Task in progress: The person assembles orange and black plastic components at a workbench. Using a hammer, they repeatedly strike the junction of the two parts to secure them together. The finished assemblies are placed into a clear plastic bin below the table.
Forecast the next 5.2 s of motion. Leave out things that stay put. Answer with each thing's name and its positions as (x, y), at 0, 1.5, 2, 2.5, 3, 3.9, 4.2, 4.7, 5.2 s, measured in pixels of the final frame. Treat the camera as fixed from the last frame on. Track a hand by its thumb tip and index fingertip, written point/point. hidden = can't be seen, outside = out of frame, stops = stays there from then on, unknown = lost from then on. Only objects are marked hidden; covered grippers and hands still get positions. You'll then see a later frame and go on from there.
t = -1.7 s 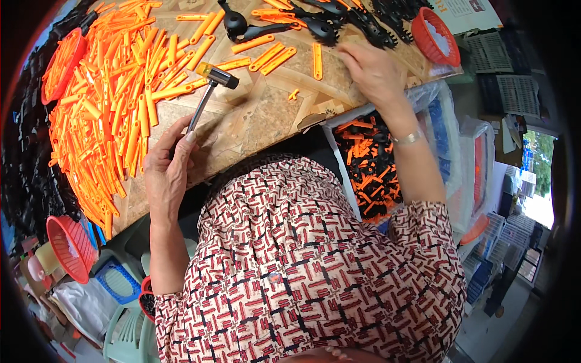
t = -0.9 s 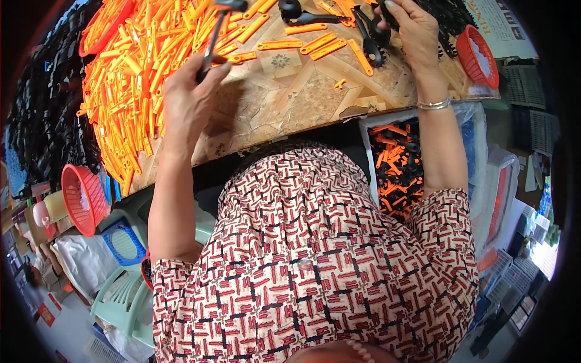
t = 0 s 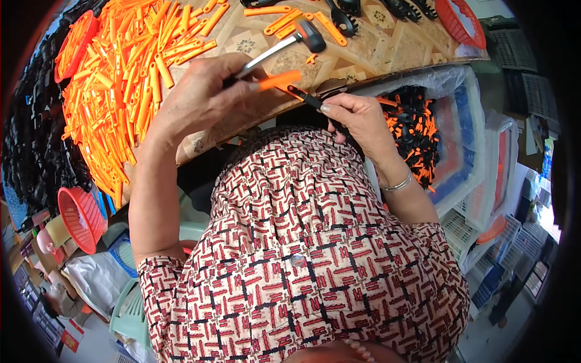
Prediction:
small mallet with yellow and black head: (268, 56) (303, 64) (254, 83) (266, 109) (161, 94) (191, 29) (208, 25) (164, 38) (254, 36)
black utensil with orange handle: (313, 102) (306, 113) (305, 111) (302, 110) (396, 95) hidden hidden hidden hidden
orange handle half: (278, 82) (287, 92) (284, 89) (279, 87) hidden hidden hidden hidden hidden
black utensil with orange handle: hidden hidden hidden hidden hidden (337, 45) (297, 107) (296, 103) (299, 107)
orange handle half: hidden hidden hidden hidden hidden hidden (206, 34) (211, 66) (280, 90)
left hand: (255, 87)/(256, 79) (280, 72)/(280, 61) (237, 117)/(242, 78) (229, 137)/(243, 108) (161, 104)/(172, 75) (186, 57)/(179, 44) (197, 45)/(190, 30) (199, 47)/(197, 48) (276, 69)/(268, 70)
right hand: (323, 106)/(320, 111) (298, 102)/(302, 129) (300, 106)/(296, 123) (300, 106)/(295, 122) (403, 89)/(404, 88) (335, 54)/(341, 54) (304, 115)/(301, 123) (302, 111)/(301, 125) (302, 114)/(296, 121)

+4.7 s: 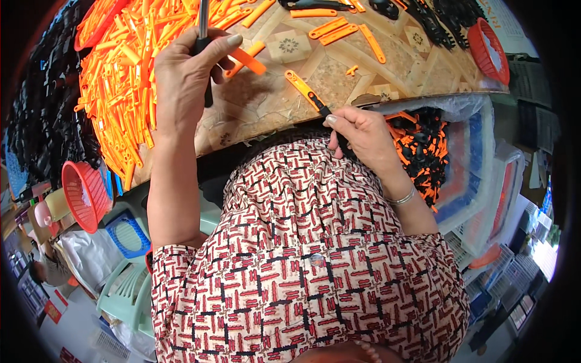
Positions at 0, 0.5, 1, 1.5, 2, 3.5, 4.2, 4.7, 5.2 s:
small mallet with yellow and black head: (203, 23) (293, 37) (310, 49) (277, 99) (212, 62) (209, 61) (197, 75) (205, 73) (205, 69)
black utensil with orange handle: (322, 109) (324, 113) (328, 116) (326, 114) (337, 120) hidden hidden hidden hidden
orange handle half: (247, 60) (310, 94) (311, 100) (304, 90) (314, 100) hidden hidden hidden hidden
black pasta server head: (313, 4) (313, 4) (313, 4) (313, 4) (313, 4) outside (331, 51) hidden hidden
left hand: (239, 38)/(234, 39) (310, 73)/(301, 73) (307, 75)/(297, 58) (245, 132)/(251, 105) (202, 109)/(192, 77) (201, 91)/(201, 78) (198, 108)/(192, 90) (205, 107)/(196, 87) (203, 104)/(195, 87)
right hand: (328, 118)/(325, 130) (327, 121)/(320, 127) (320, 108)/(324, 130) (320, 106)/(324, 129) (334, 116)/(340, 135) outside (351, 67)/(345, 48) outside outside

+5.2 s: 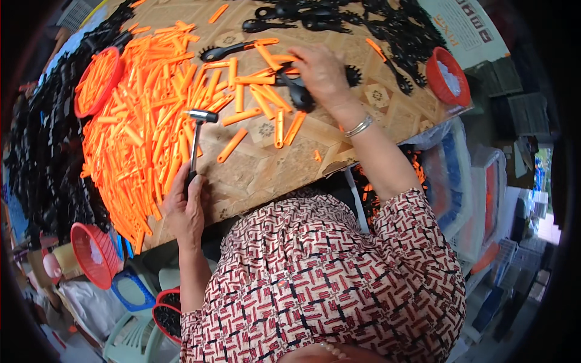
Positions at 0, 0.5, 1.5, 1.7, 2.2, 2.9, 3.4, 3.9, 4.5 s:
small mallet with yellow and black head: (195, 148) (182, 145) (235, 122) (285, 147) (304, 142) (314, 163) (268, 143) (253, 174) (258, 173)
orange handle half: (232, 145) (232, 145) (247, 151) (276, 171) (289, 175) (285, 167) (283, 161) (282, 163) (288, 162)
black utensil with orange handle: hidden (295, 52) (292, 178) (298, 183) (303, 185) (307, 186) (301, 179) (296, 176) (303, 177)
black utensil with orange handle: (284, 77) (280, 90) stops
black utensil with orange handle: (277, 81) (265, 84) stops
left hand: (196, 177)/(189, 163) (201, 167)/(199, 160) (242, 155)/(239, 147) (271, 174)/(271, 165) (284, 169)/(286, 157) (295, 176)/(298, 164) (258, 174)/(257, 144) (227, 198)/(237, 181) (229, 200)/(237, 181)
right hand: (291, 66)/(294, 53) (316, 46)/(320, 42) (293, 180)/(289, 170) (300, 183)/(291, 172) (302, 183)/(294, 173) (297, 179)/(295, 177) (297, 177)/(299, 173) (294, 169)/(302, 164) (301, 172)/(310, 171)

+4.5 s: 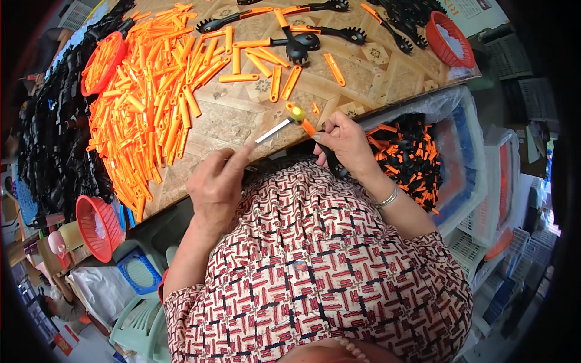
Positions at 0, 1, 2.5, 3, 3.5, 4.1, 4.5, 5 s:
small mallet with yellow and black head: (271, 133) (185, 110) (263, 82) (273, 83) (253, 132) (247, 131) (188, 116) (213, 122)
black utensil with orange handle: (289, 34) (304, 21) (308, 143) (311, 146) (309, 145) (310, 146) (394, 144) hidden
orange handle half: (239, 78) (239, 78) (290, 126) (294, 129) (290, 128) (291, 124) (375, 133) hidden
orange handle half: (334, 69) (334, 69) (334, 69) (334, 69) (334, 69) (334, 69) (334, 69) (311, 63)
left hand: (238, 164)/(247, 143) (209, 131)/(202, 121) (283, 113)/(280, 110) (289, 117)/(282, 112) (244, 159)/(240, 137) (236, 163)/(239, 140) (199, 149)/(186, 127) (215, 151)/(210, 132)
right hand: (316, 135)/(326, 135) (315, 29)/(304, 16) (309, 145)/(305, 156) (304, 141)/(305, 158) (302, 140)/(306, 159) (303, 139)/(305, 157) (393, 141)/(392, 151) (309, 66)/(319, 64)

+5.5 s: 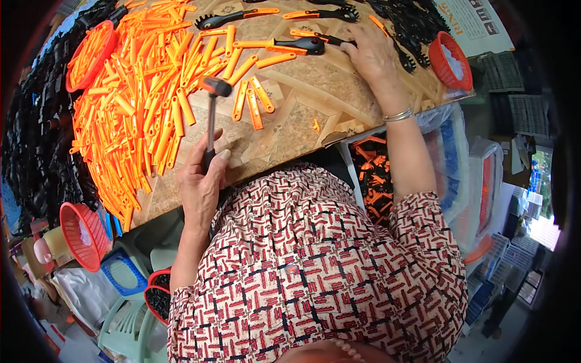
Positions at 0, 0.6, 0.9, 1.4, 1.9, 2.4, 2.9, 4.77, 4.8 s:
small mallet with yellow and black head: (212, 123) (249, 31) (257, 30) (286, 72) (242, 83) (228, 93) (241, 115) (269, 139) (268, 145)
black utensil with orange handle: (334, 41) (343, 93) (343, 121) (321, 110) (313, 113) (302, 146) (299, 152) (311, 158) (311, 159)
black utensil with orange handle: (278, 43) (278, 43) (270, 44) (310, 99) (307, 78) stops
orange handle half: hidden hidden hidden hidden hidden (245, 102) (255, 129) (292, 139) (291, 140)
left hand: (225, 152)/(218, 134) (248, 61)/(239, 50) (244, 50)/(238, 39) (283, 103)/(276, 90) (239, 115)/(227, 100) (235, 121)/(236, 122) (244, 143)/(243, 140) (240, 162)/(247, 138) (238, 169)/(246, 145)
right hand: (348, 43)/(351, 35) (352, 104)/(345, 102) (350, 133)/(342, 127) (331, 123)/(323, 117) (326, 124)/(319, 122) (314, 155)/(310, 154) (307, 159)/(300, 156) (313, 166)/(309, 152) (312, 166)/(309, 152)

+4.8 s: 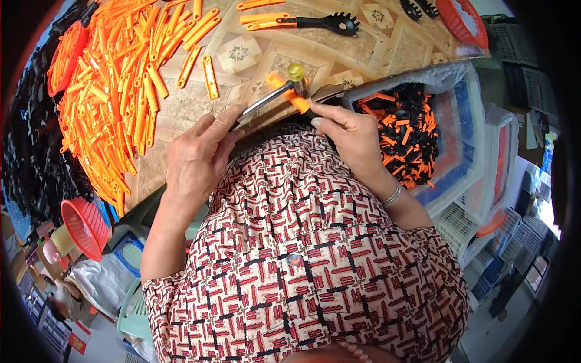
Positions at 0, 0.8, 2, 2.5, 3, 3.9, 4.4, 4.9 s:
small mallet with yellow and black head: (261, 103) (213, 98) (215, 19) (268, 39) (247, 37) (287, 46) (275, 49) (259, 54)
black utensil with orange handle: (313, 115) (347, 113) hidden hidden hidden hidden hidden hidden
black utensil with orange handle: (302, 22) (302, 22) (291, 104) (294, 108) (294, 107) (297, 110) stops
orange handle half: (290, 94) (318, 101) hidden hidden hidden hidden hidden hidden
orange handle half: (210, 77) (210, 77) (236, 78) (275, 91) (277, 88) (279, 93) (279, 96) (275, 87)
left hand: (229, 134)/(235, 105) (189, 137)/(187, 111) (239, 61)/(234, 46) (275, 82)/(260, 79) (264, 80)/(254, 74) (269, 84)/(260, 80) (260, 82)/(255, 66) (265, 93)/(247, 66)
right hand: (316, 123)/(312, 108) (349, 118)/(346, 113) (298, 113)/(303, 123) (295, 112)/(296, 126) (297, 114)/(297, 127) (296, 100)/(298, 125) (298, 106)/(311, 131) (296, 102)/(308, 128)

